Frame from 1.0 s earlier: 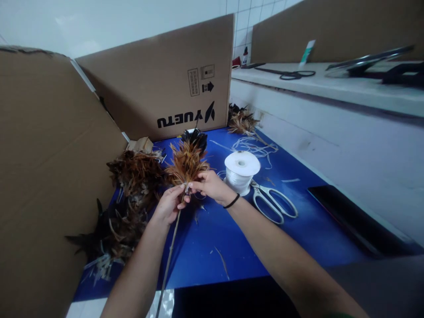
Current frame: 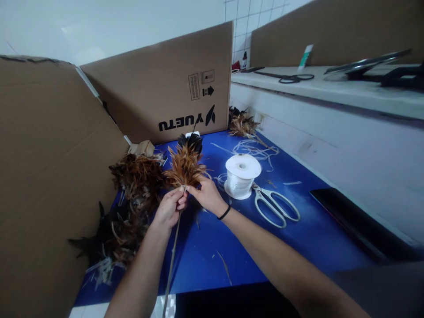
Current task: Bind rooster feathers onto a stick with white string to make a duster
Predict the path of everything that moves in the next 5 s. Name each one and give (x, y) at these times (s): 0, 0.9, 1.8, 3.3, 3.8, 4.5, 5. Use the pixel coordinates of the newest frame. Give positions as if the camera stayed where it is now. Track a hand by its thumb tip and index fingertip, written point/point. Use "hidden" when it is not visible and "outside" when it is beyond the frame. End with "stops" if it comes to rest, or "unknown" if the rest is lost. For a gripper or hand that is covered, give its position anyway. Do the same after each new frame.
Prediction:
feather duster on a stick: (184, 172) (182, 170) (192, 164) (193, 165) (185, 166) (178, 168) (182, 167)
spool of white string: (242, 177) (242, 177) (242, 177) (242, 177) (238, 173) (286, 158) (288, 163)
left hand: (187, 190)/(187, 193) (185, 186)/(184, 192) (192, 187)/(194, 187) (194, 184)/(191, 194) (188, 184)/(184, 193) (181, 186)/(179, 185) (184, 184)/(180, 189)
right hand: (189, 185)/(188, 185) (188, 188)/(187, 193) (186, 181)/(189, 188) (203, 181)/(200, 185) (239, 167)/(244, 150) (290, 154)/(294, 134) (275, 160)/(269, 146)

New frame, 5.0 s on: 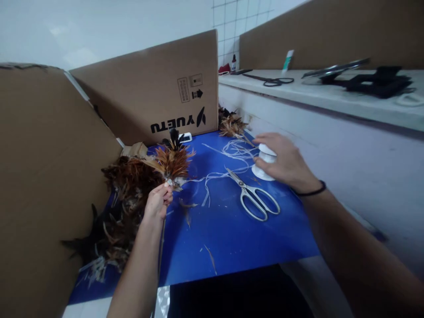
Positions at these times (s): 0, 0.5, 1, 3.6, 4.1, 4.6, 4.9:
feather duster on a stick: (171, 168) (174, 169) (179, 168) hidden (188, 174) stops
grey-brown feather tuft: hidden hidden hidden (131, 217) (127, 227) (170, 182) (194, 172)
right hand: (253, 159)/(248, 147) (180, 185)/(179, 191) (183, 182)/(182, 188) (147, 223)/(147, 220) (136, 239)/(137, 238) (170, 204)/(173, 201) (188, 186)/(192, 189)

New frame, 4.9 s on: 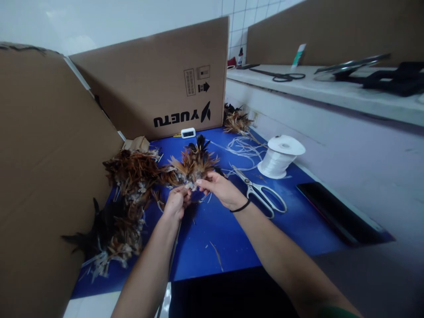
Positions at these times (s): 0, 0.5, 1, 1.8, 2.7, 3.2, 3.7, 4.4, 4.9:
feather duster on a stick: (191, 170) (190, 169) (195, 170) (196, 169) (195, 168) (194, 167) (197, 168) stops
grey-brown feather tuft: (202, 168) (212, 164) (206, 172) (206, 170) (205, 174) (208, 179) (207, 174) stops
left hand: (193, 186)/(189, 193) (193, 185)/(189, 193) (195, 186)/(191, 193) (196, 185)/(193, 194) (195, 184)/(192, 194) (194, 186)/(192, 190) (196, 187)/(194, 192) (199, 186)/(199, 196) (200, 185)/(200, 194)
right hand: (196, 182)/(199, 185) (202, 178)/(204, 178) (196, 183)/(198, 184) (196, 181)/(199, 182) (195, 184)/(199, 187) (195, 196)/(194, 192) (196, 188)/(195, 185) (198, 187)/(200, 189) (196, 186)/(198, 188)

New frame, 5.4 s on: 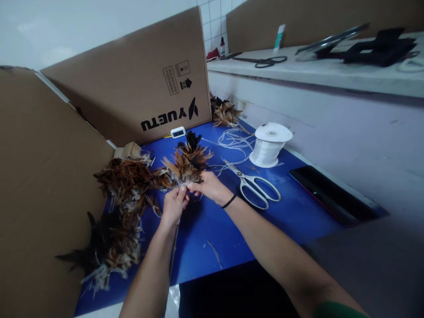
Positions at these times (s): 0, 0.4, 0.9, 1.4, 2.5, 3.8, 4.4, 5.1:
feather duster on a stick: (186, 169) (181, 167) (182, 168) (184, 167) (184, 166) (185, 157) (186, 157) (186, 164)
right hand: (189, 187)/(190, 185) (188, 194)/(188, 188) (192, 188)/(193, 193) (191, 190)/(189, 193) (188, 183)/(187, 191) (188, 175)/(193, 187) (188, 177)/(194, 189) (187, 179)/(192, 188)

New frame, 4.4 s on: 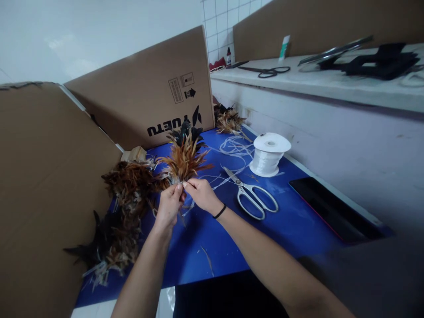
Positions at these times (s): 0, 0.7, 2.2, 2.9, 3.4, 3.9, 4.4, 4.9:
feather duster on a stick: (184, 164) (185, 170) hidden hidden (182, 176) (188, 175) (189, 175) (186, 174)
small reddish-brown feather tuft: hidden (155, 212) (155, 212) (150, 214) (152, 182) (194, 175) (196, 180) (195, 182)
right hand: (184, 183)/(190, 195) (185, 185)/(189, 193) (160, 202)/(160, 205) (155, 214)/(155, 211) (154, 194)/(153, 193) (188, 188)/(190, 184) stops

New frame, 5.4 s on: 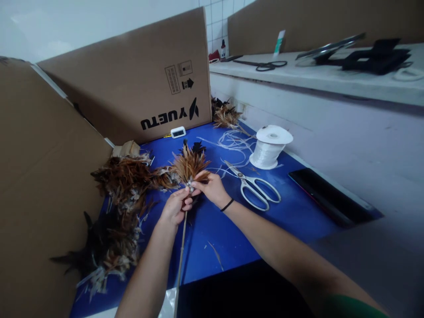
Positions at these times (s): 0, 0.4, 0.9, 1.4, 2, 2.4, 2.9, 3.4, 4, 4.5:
feather duster on a stick: (189, 170) (188, 169) (184, 168) (188, 168) (196, 165) (196, 161) (198, 157) (200, 153) (201, 152) (197, 156)
left hand: (192, 188)/(194, 188) (192, 188)/(189, 191) (189, 187)/(186, 192) (194, 185)/(191, 195) (191, 186)/(194, 193) (190, 186)/(188, 183) (193, 185)/(187, 174) (195, 177)/(194, 174) (199, 174)/(199, 182) (191, 179)/(194, 187)
right hand: (193, 183)/(195, 180) (191, 183)/(194, 180) (191, 188)/(191, 192) (192, 186)/(193, 190) (199, 184)/(198, 188) (196, 182)/(197, 189) (193, 175)/(203, 185) (197, 172)/(203, 183) (197, 171)/(200, 183) (195, 175)/(197, 184)

